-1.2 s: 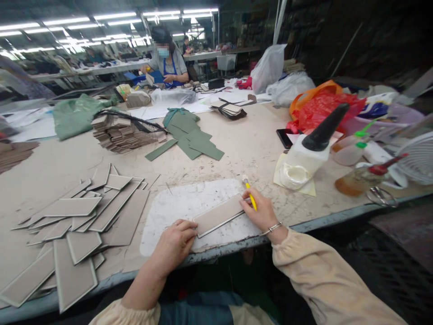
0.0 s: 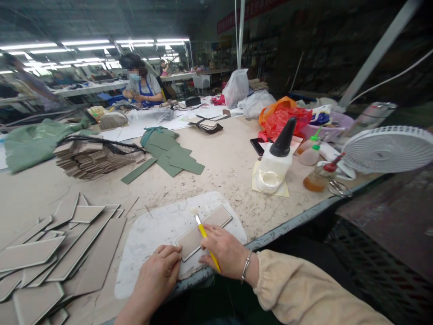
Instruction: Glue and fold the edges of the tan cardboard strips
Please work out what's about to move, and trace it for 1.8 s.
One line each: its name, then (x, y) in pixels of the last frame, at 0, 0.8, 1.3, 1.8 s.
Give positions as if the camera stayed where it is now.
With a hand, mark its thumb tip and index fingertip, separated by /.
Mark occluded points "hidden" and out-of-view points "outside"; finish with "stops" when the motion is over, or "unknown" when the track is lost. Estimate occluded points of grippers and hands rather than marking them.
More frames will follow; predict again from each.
yellow-handled glue brush: (206, 240) (222, 226) (218, 231) (224, 223)
left hand: (178, 259)/(184, 262) (202, 254)/(201, 236) (196, 275)/(194, 248) (192, 257)/(194, 250)
right hand: (203, 259)/(202, 247) (215, 240)/(218, 230) (210, 247)/(211, 236) (217, 237)/(219, 228)

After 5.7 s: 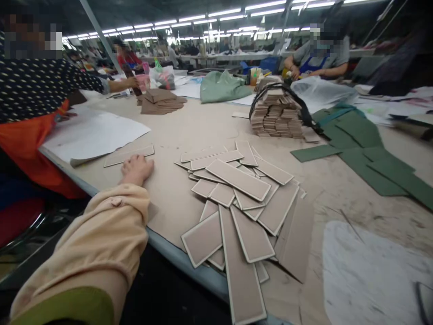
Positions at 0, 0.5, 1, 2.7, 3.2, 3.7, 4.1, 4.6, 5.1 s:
tan cardboard strip with pale border: (129, 156) (182, 188) stops
left hand: (154, 161)/(145, 158) (146, 180)/(149, 178) (299, 259)/(302, 234) outside outside outside outside outside outside

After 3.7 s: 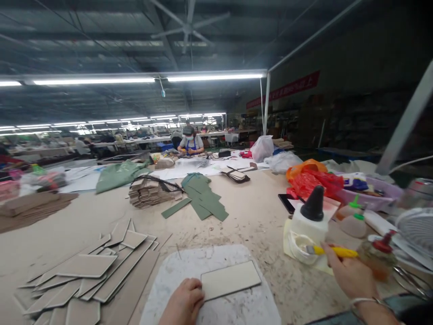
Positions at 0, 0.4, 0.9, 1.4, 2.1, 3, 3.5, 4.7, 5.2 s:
yellow-handled glue brush: (301, 246) (288, 249) (270, 255) (230, 269) (235, 269) (249, 263) (232, 274) (269, 259) (272, 261)

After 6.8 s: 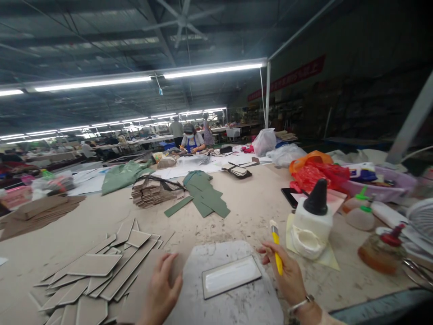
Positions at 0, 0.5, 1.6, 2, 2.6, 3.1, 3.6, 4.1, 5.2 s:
yellow-handled glue brush: (277, 247) (258, 259) (284, 252) (273, 255) (265, 255) stops
cream backing strip with dark edges: (231, 276) (231, 276) (231, 283) (229, 285) stops
plain tan cardboard strip: (162, 282) (229, 276) (244, 260) (237, 272) (232, 273) stops
left hand: (177, 272)/(176, 256) (214, 300)/(221, 280) (197, 294)/(204, 294) (200, 293)/(205, 296) (202, 295)/(206, 298) (202, 295)/(205, 302) stops
right hand: (268, 253)/(262, 245) (246, 270)/(247, 272) (269, 254)/(271, 253) (261, 262)/(265, 260) (252, 261)/(257, 261) stops

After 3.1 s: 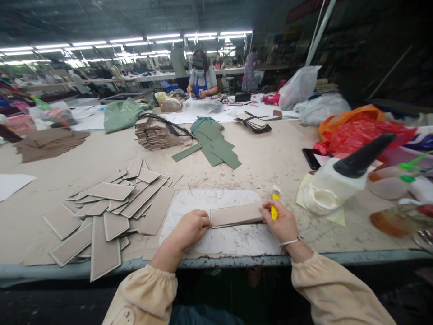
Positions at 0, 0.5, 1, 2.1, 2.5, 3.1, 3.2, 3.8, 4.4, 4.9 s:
left hand: (209, 225)/(212, 230) (209, 225)/(213, 230) (209, 226)/(212, 230) (209, 225)/(211, 231) (208, 225)/(211, 231) (207, 224)/(210, 231) (208, 224)/(211, 231) (212, 226)/(212, 210) (212, 227)/(212, 206) (211, 227)/(211, 204)

